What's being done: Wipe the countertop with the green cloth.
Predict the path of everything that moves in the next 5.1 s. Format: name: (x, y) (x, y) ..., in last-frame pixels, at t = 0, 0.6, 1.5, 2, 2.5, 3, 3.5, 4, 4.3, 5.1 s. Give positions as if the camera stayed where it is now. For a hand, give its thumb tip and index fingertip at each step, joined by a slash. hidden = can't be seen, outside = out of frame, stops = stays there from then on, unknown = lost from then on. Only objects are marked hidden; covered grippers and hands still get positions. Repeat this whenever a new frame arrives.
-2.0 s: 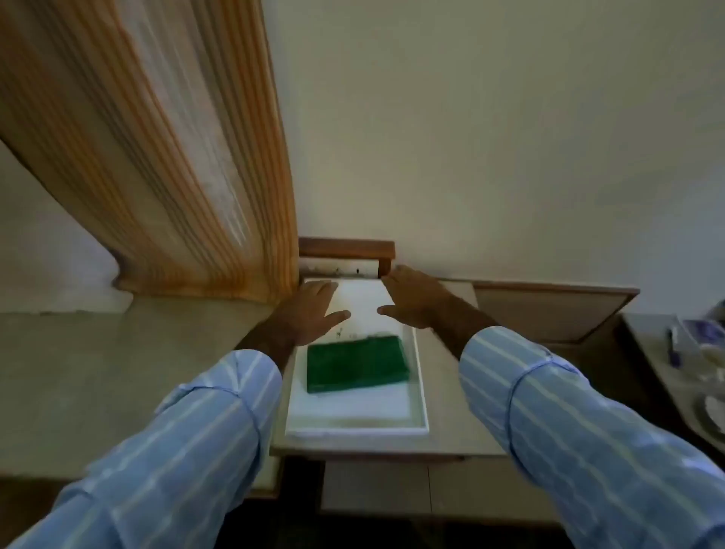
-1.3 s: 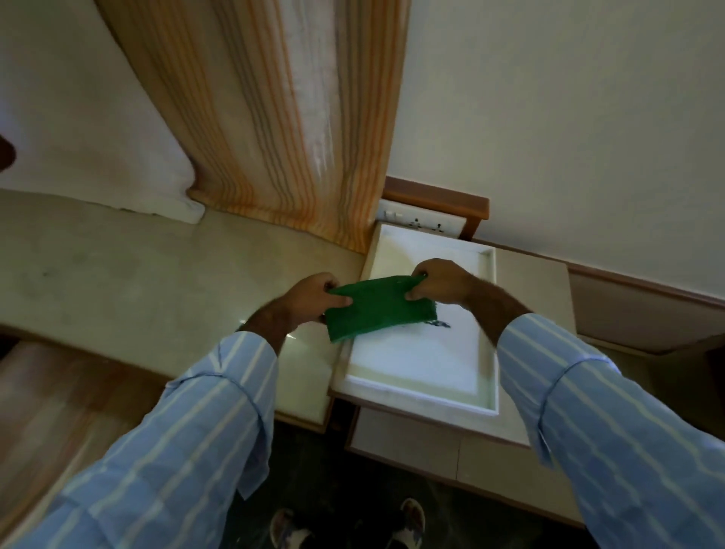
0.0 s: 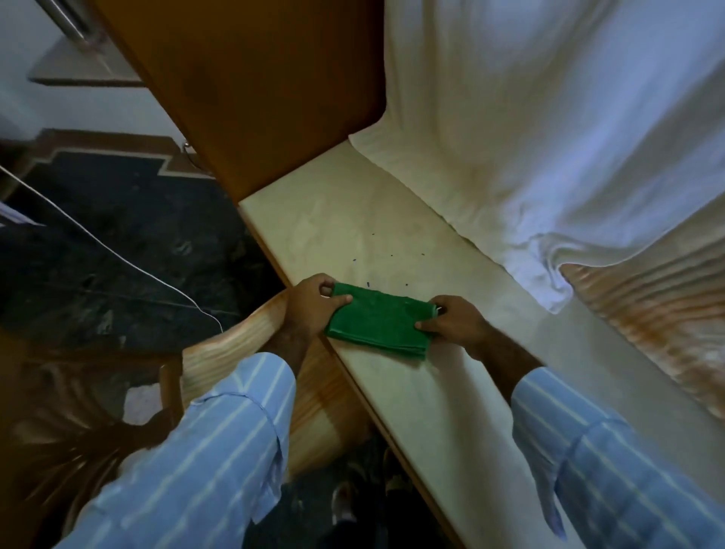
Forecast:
folded green cloth: (381, 320) (367, 274) (367, 219) (349, 228) (361, 264) (384, 274) (396, 294) (400, 287) (414, 262) (392, 283)
left hand: (350, 301)/(339, 294) (386, 292)/(364, 268) (383, 233)/(364, 211) (365, 242)/(345, 220) (370, 289)/(364, 256) (385, 299)/(392, 265) (398, 322)/(403, 285) (403, 316)/(407, 279) (421, 288)/(420, 253) (382, 264)/(368, 247)
right hand: (416, 328)/(423, 319) (460, 302)/(472, 277) (460, 299)/(474, 273) (460, 298)/(474, 273) (467, 297)/(473, 272) (467, 297)/(473, 272) (467, 296)/(474, 272) (468, 296)/(474, 271) (467, 296)/(474, 271) (448, 280)/(457, 283)

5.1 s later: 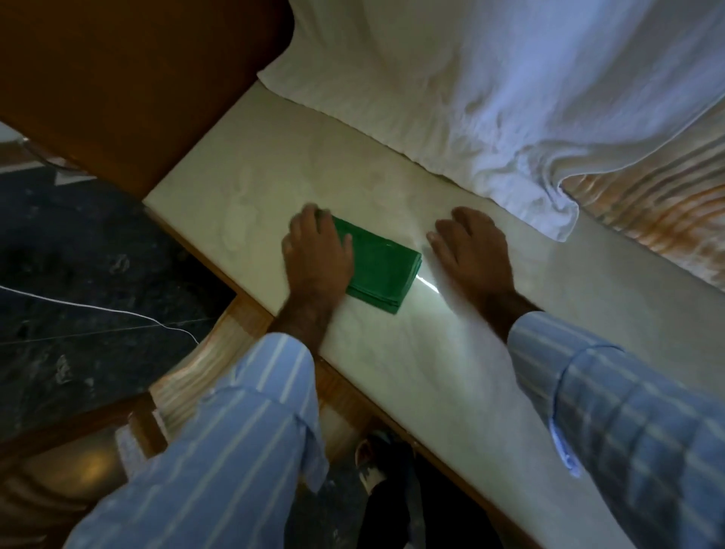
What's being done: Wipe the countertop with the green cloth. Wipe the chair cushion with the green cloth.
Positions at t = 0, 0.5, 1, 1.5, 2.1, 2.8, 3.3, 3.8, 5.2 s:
folded green cloth: (365, 260) (336, 283) (222, 426) (242, 427) (218, 382) (236, 387) (283, 448) (261, 346) (262, 464)
left hand: (346, 236)/(323, 218) (302, 276)/(287, 286) (190, 441)/(183, 447) (215, 449)/(209, 446) (237, 404)/(219, 382) (243, 398)/(238, 378) (264, 457)/(270, 438) (263, 362)/(268, 342) (270, 482)/(271, 456)
right hand: (433, 236)/(442, 234) (362, 276)/(367, 272) (232, 401)/(241, 390) (266, 410)/(264, 397) (291, 349)/(288, 326) (293, 348)/(286, 328) (311, 352)/(308, 330) (314, 351)/(312, 328) (305, 366)/(297, 342)

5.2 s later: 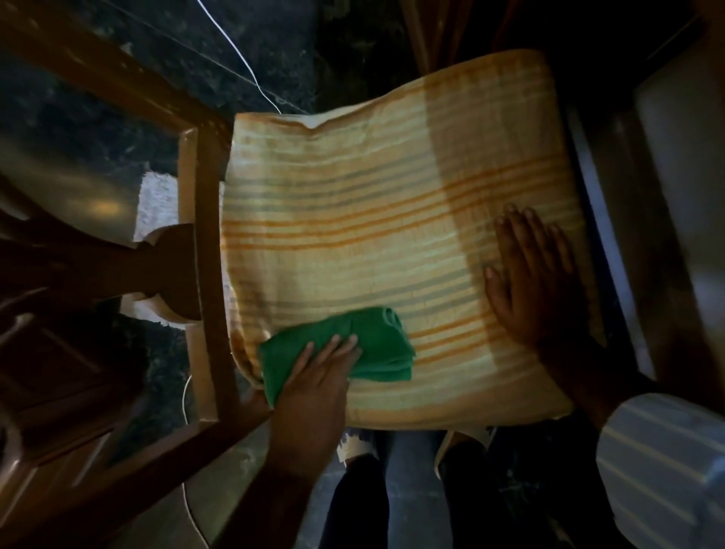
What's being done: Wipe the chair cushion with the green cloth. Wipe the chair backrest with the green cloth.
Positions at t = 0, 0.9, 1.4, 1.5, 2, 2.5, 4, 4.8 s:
folded green cloth: (336, 352) (349, 256) (345, 267) (344, 264) (188, 63) hidden outside (128, 34)
left hand: (334, 385)/(356, 351) (374, 292)/(371, 258) (311, 263)/(289, 265) (308, 258)/(286, 256) outside unknown
right hand: (495, 262)/(511, 215) (489, 254)/(506, 217) (364, 257)/(380, 226) (364, 255)/(390, 241) (308, 18)/(308, 22) outside outside (40, 44)/(89, 95)

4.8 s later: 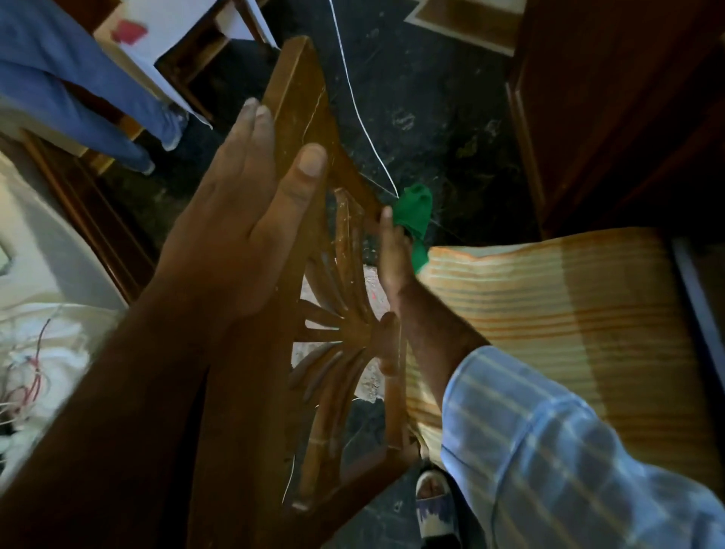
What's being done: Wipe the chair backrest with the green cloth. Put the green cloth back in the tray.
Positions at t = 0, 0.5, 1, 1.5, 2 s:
folded green cloth: (412, 221) (374, 208) (292, 180) (507, 232) hidden
left hand: (308, 151)/(263, 97) (325, 149)/(306, 118) (274, 169)/(250, 150) (386, 213)/(405, 187) outside

